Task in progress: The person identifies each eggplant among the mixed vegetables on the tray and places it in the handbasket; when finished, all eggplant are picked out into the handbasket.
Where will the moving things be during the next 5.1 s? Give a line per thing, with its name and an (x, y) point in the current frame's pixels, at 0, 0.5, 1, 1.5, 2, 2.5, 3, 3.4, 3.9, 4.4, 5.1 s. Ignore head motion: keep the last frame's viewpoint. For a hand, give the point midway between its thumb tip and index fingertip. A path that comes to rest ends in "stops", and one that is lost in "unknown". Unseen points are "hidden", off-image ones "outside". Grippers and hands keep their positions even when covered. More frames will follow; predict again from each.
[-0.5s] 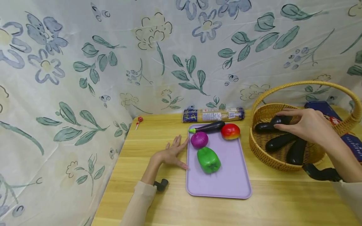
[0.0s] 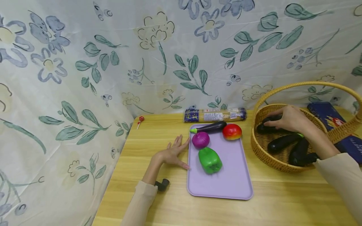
dark purple eggplant: (273, 120) (270, 121) (272, 117) (274, 119) (274, 123) (277, 123) (280, 124) stops
slender purple eggplant: (210, 127) (210, 127) (210, 127) (210, 127) (210, 127) (210, 127) (210, 127) (210, 127) (210, 128) (210, 128) (219, 120)
right hand: (269, 121) (269, 121) (272, 115) (273, 117) (272, 119) (263, 132) (218, 121) (214, 125) (215, 128) (214, 126) (226, 120)

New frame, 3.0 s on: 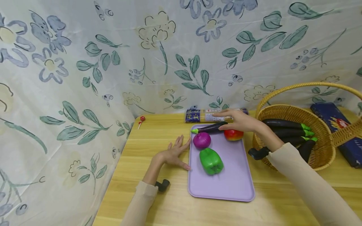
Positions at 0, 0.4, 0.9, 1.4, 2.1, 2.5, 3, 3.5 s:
slender purple eggplant: (212, 128) (212, 128) (211, 128) (211, 128) (220, 121) (261, 136) (290, 138) (293, 154)
right hand: (219, 122) (215, 126) (216, 128) (215, 127) (227, 121) (273, 133) (301, 137) (304, 148)

